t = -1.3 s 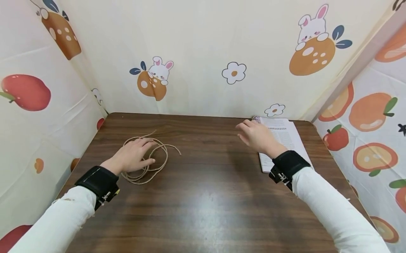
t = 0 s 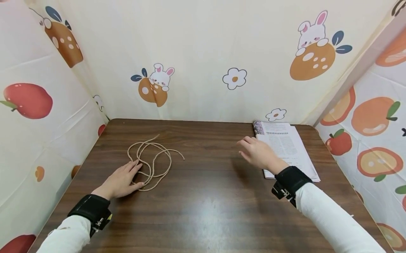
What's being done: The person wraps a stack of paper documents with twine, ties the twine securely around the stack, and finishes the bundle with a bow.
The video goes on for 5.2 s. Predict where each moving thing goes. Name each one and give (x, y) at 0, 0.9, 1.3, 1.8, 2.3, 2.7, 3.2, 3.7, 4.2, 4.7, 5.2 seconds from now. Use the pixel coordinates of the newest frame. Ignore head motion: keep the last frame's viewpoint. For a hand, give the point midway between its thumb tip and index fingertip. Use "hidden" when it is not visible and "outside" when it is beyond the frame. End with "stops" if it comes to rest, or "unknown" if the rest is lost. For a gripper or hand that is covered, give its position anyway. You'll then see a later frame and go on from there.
beige twine: (152, 164) (184, 166) (195, 167) (207, 170) (211, 170) (211, 169) (210, 170) (207, 168) (201, 171) (207, 172) (210, 175)
left hand: (141, 175) (174, 177) (185, 178) (201, 181) (207, 180) (194, 170) (193, 175) (183, 180) (167, 183) (154, 187) (147, 188)
right hand: (239, 148) (226, 163) (218, 169) (213, 176) (215, 180) (215, 180) (214, 184) (218, 183) (229, 176) (244, 169) (259, 166)

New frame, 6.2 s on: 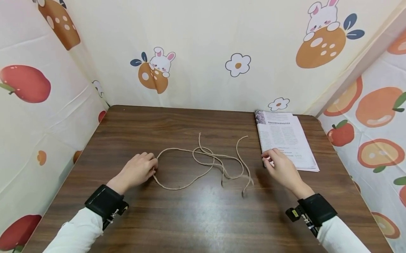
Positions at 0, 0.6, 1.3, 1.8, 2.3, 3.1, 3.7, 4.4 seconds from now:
left hand: (153, 171) (158, 159) (155, 161) (145, 160) (130, 159) (132, 162) (150, 173) (136, 181)
right hand: (265, 159) (235, 173) (238, 181) (259, 166) (282, 161) (293, 166) (264, 173) (249, 186)

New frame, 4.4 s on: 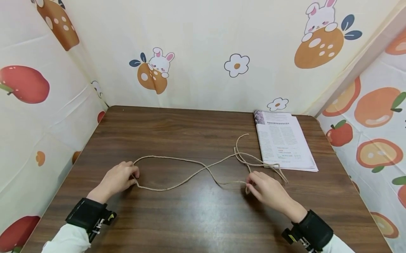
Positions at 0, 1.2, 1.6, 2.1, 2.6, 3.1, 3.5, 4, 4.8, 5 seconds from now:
beige twine: (207, 167) (217, 173) (217, 180) (218, 196) (218, 189) (218, 186) stops
left hand: (135, 181) (181, 188) (213, 177) (239, 180) (234, 174) (229, 166) (220, 160) (185, 150) (139, 151) (139, 156)
right hand: (248, 186) (246, 144) (241, 139) (236, 142) (232, 147) (239, 160) (245, 168) (265, 169) (279, 173) (273, 172)

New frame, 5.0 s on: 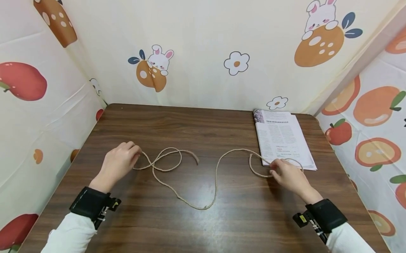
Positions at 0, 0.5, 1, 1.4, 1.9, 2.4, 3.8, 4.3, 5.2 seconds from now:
beige twine: (216, 184) (215, 184) (216, 185) (204, 186) (203, 177) (206, 180) (213, 179) (213, 178) (213, 175)
left hand: (138, 154) (162, 177) (161, 177) (153, 175) (141, 176) (133, 176) (132, 173) (133, 167) (131, 176)
right hand: (272, 171) (234, 175) (219, 180) (235, 180) (254, 183) (268, 184) (298, 182) (293, 178) (301, 177)

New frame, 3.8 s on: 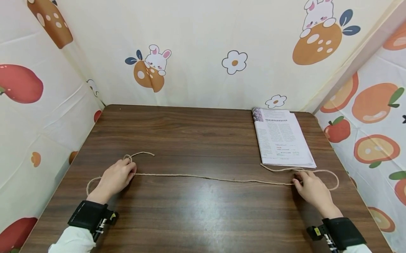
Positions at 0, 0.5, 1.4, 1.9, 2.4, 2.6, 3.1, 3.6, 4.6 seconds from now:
beige twine: (213, 179) (213, 178) (213, 175) (215, 174) (216, 169) (216, 166) stops
left hand: (131, 175) (132, 168) (130, 177) (132, 177) (134, 175) (136, 172) (136, 173) (147, 166) (232, 145)
right hand: (298, 180) (293, 176) (301, 176) (310, 177) (310, 176) (310, 174) (313, 173) (314, 167) (306, 146)

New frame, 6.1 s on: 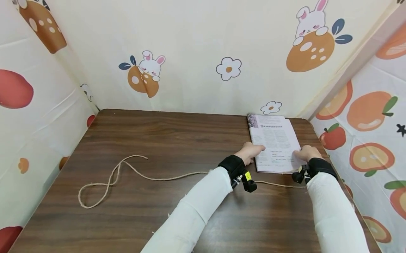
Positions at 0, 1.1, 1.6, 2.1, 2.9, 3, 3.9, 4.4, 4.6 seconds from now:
stack of paper documents: (275, 143) (276, 142) (275, 142) (275, 135) (264, 119) (258, 119) (220, 152) (214, 170) (213, 177)
left hand: (261, 148) (258, 151) (259, 153) (260, 151) (248, 142) (242, 142) (193, 168) (185, 185) (183, 190)
right hand: (301, 156) (299, 154) (295, 148) (295, 140) (286, 126) (280, 126) (241, 158) (235, 179) (235, 186)

